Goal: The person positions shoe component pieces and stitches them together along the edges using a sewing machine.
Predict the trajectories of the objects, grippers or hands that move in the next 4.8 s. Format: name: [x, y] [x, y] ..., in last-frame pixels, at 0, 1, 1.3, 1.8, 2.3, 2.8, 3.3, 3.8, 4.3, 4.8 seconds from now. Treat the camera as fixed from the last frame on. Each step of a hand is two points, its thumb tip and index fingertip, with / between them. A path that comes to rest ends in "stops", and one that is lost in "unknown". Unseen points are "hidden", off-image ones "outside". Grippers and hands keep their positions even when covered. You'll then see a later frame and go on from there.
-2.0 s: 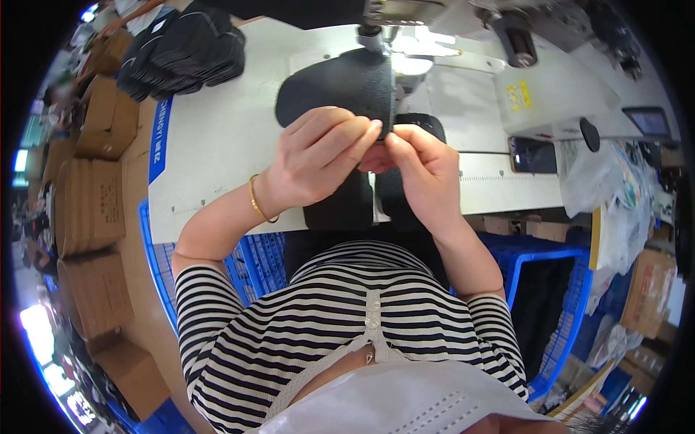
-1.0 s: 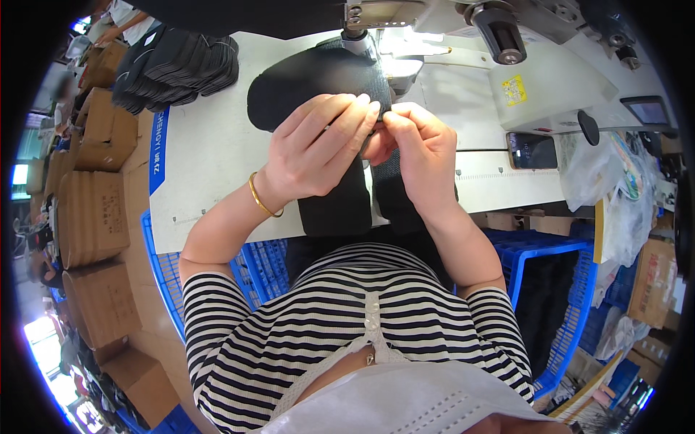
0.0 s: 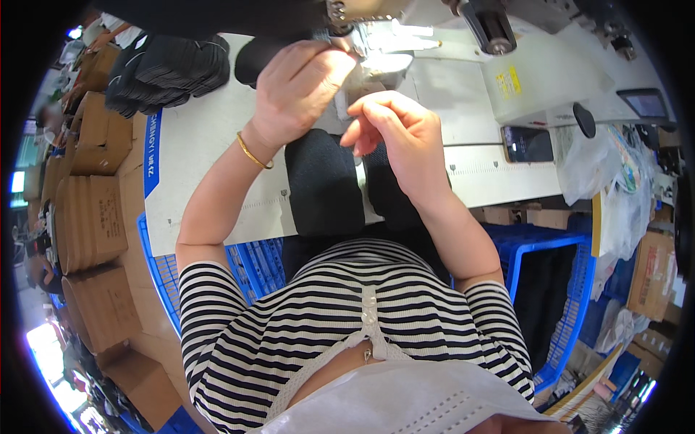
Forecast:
black layered shoe tongue: [277, 54] [317, 61] [320, 83] [325, 93] [296, 55] [339, 74] [307, 23] hidden hidden hidden
black shoe tongue with loop: [386, 180] [386, 180] [386, 180] [386, 180] [386, 180] [386, 180] [386, 180] [387, 168] stops
left hand: [337, 79]/[348, 58] [298, 74]/[313, 43] [305, 112]/[324, 83] [340, 141]/[365, 110] [344, 105]/[362, 68] [305, 71]/[279, 49] [334, 59]/[297, 35] [346, 172]/[312, 140] [350, 195]/[296, 133] [345, 237]/[376, 226]
right hand: [372, 105]/[350, 114] [369, 120]/[350, 130] [357, 112]/[345, 101] [371, 117]/[355, 112] [362, 97]/[346, 91] [386, 101]/[368, 91] [416, 168]/[437, 131] [427, 159]/[441, 136] stops

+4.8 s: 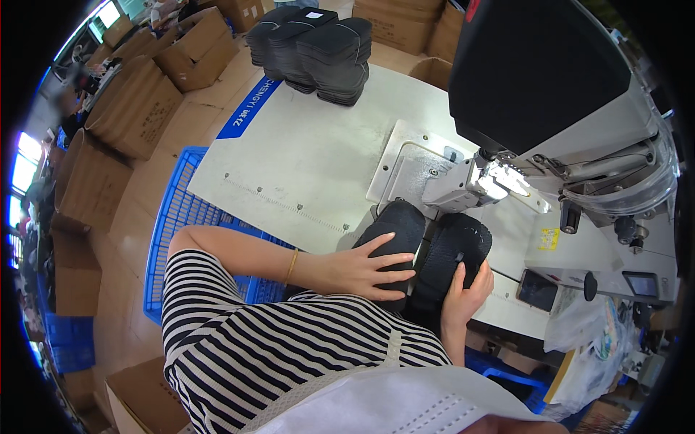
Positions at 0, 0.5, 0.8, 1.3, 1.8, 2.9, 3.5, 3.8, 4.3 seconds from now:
plain black fabric piece: [389, 250] [397, 241] [404, 241] [400, 241] [436, 212] [448, 172] [447, 163] [452, 182] [457, 167]
black shoe tongue with loop: [451, 258] [454, 259] [452, 258] [494, 260] [451, 244] hidden hidden hidden hidden
left hand: [372, 289]/[403, 295] [400, 255]/[412, 192] [408, 245]/[408, 198] [418, 230]/[422, 186] [450, 198]/[449, 186] [465, 145]/[466, 131] [461, 119]/[463, 115] [451, 199]/[466, 178] [431, 202]/[456, 193]
right hand: [461, 267]/[481, 257] [460, 267]/[480, 257] [462, 267]/[483, 255] [509, 271]/[523, 265] [496, 245]/[481, 225] [471, 209]/[458, 206] [467, 203]/[455, 200] [463, 205]/[454, 200] [447, 210]/[439, 192]

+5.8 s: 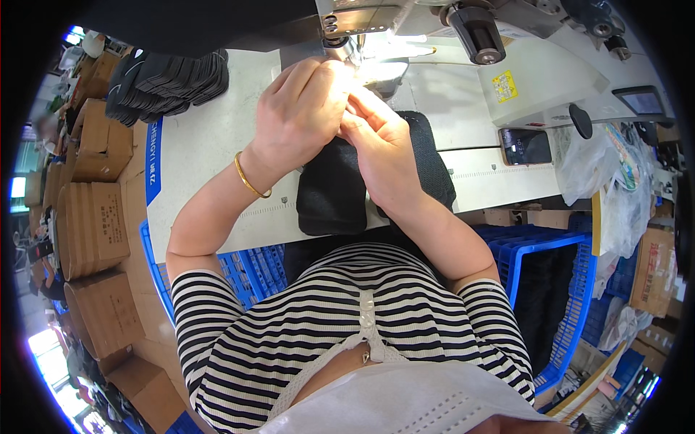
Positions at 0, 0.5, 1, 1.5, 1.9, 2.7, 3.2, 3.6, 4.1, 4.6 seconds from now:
plain black fabric piece: [306, 56] [309, 53] [301, 81] [313, 102] [314, 98] [266, 65] [276, 68] [307, 84] [317, 92] [301, 66]
left hand: [335, 99]/[342, 83] [332, 90]/[344, 67] [332, 123]/[350, 98] [332, 155]/[350, 142] [338, 148]/[356, 130] [331, 89]/[342, 71] [330, 91]/[344, 69] [304, 107]/[325, 80] [332, 140]/[359, 109] [341, 105]/[355, 84]
right hand: [340, 117]/[329, 77] [344, 117]/[337, 81] [353, 125]/[340, 104] [364, 144]/[350, 148] [374, 135]/[361, 139] [373, 108]/[356, 109] [364, 117]/[347, 119] [333, 115]/[321, 113] [366, 118]/[353, 122] [368, 102]/[351, 105]

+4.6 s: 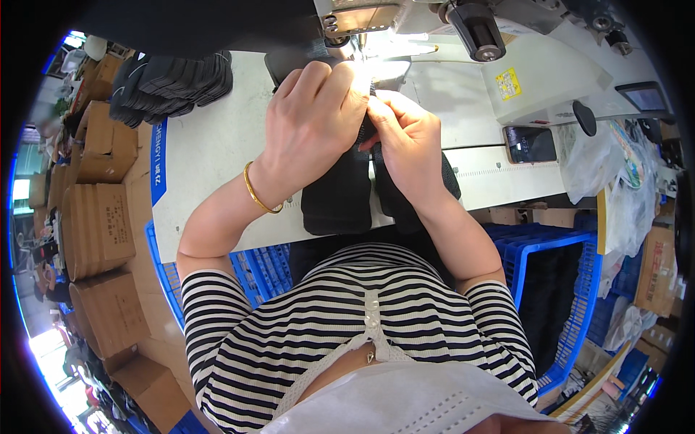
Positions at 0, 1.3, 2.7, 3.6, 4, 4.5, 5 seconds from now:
plain black fabric piece: [304, 65] [296, 20] hidden hidden hidden hidden hidden
plain black fabric piece: [338, 190] [338, 190] [313, 136] [327, 88] [324, 82] [332, 72] [322, 77]
black shoe tongue with loop: [393, 193] [411, 162] [365, 135] hidden hidden hidden hidden
left hand: [344, 104]/[358, 82] [347, 94]/[317, 69] [310, 128]/[304, 112] [324, 53]/[317, 38] [324, 53]/[314, 21] [332, 116]/[339, 95] [328, 122]/[349, 102]
right hand: [371, 100]/[355, 103] [423, 166]/[444, 134] [384, 173]/[384, 164] [378, 108]/[368, 122] [359, 108]/[347, 115] [369, 114]/[351, 101] [356, 137]/[333, 110]

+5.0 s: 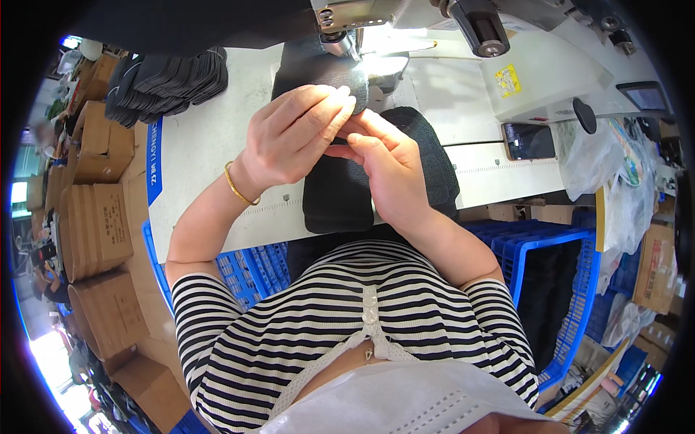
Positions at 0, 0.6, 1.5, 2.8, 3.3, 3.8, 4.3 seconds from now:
plain black fabric piece: [319, 74] [300, 56] [297, 50] [315, 91] [319, 99] [319, 95] [286, 73]
left hand: [326, 119]/[347, 99] [331, 105]/[346, 77] [338, 93]/[347, 76] [333, 140]/[353, 115] [339, 146]/[359, 136] [341, 146]/[355, 129] [334, 108]/[352, 93]
right hand: [354, 135]/[331, 107] [345, 119]/[331, 76] [339, 119]/[330, 71] [361, 143]/[347, 143] [372, 143]/[362, 152] [373, 139]/[368, 152] [369, 100]/[357, 116]

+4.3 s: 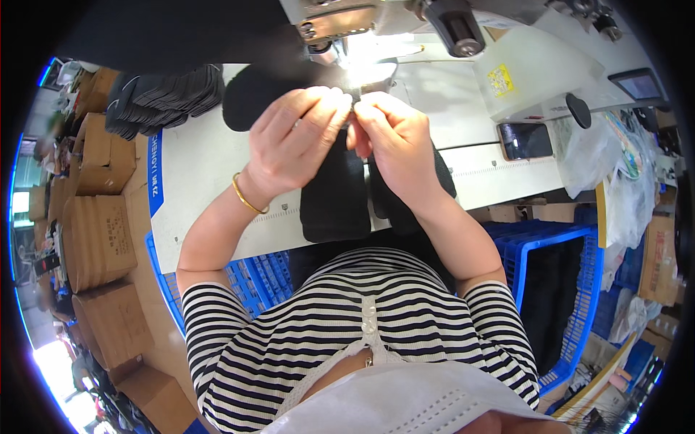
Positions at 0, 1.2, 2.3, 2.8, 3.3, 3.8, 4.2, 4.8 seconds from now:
plain black fabric piece: [280, 85] [298, 60] [311, 99] [297, 72] [306, 81] [313, 103] hidden hidden
black shoe tongue with loop: [391, 195] [391, 195] [391, 195] [391, 195] [391, 195] [391, 195] [384, 169] [415, 151]
left hand: [327, 118]/[343, 102] [326, 97]/[341, 73] [337, 145]/[351, 117] [334, 119]/[344, 95] [323, 127]/[344, 91] [287, 96]/[262, 65] [258, 67]/[250, 62] [337, 179]/[317, 146]
right hand: [360, 108]/[350, 125] [363, 122]/[347, 130] [355, 129]/[343, 132] [347, 118]/[330, 113] [348, 117]/[330, 103] [389, 145]/[403, 109] [389, 172]/[411, 129] [442, 146]/[473, 120]

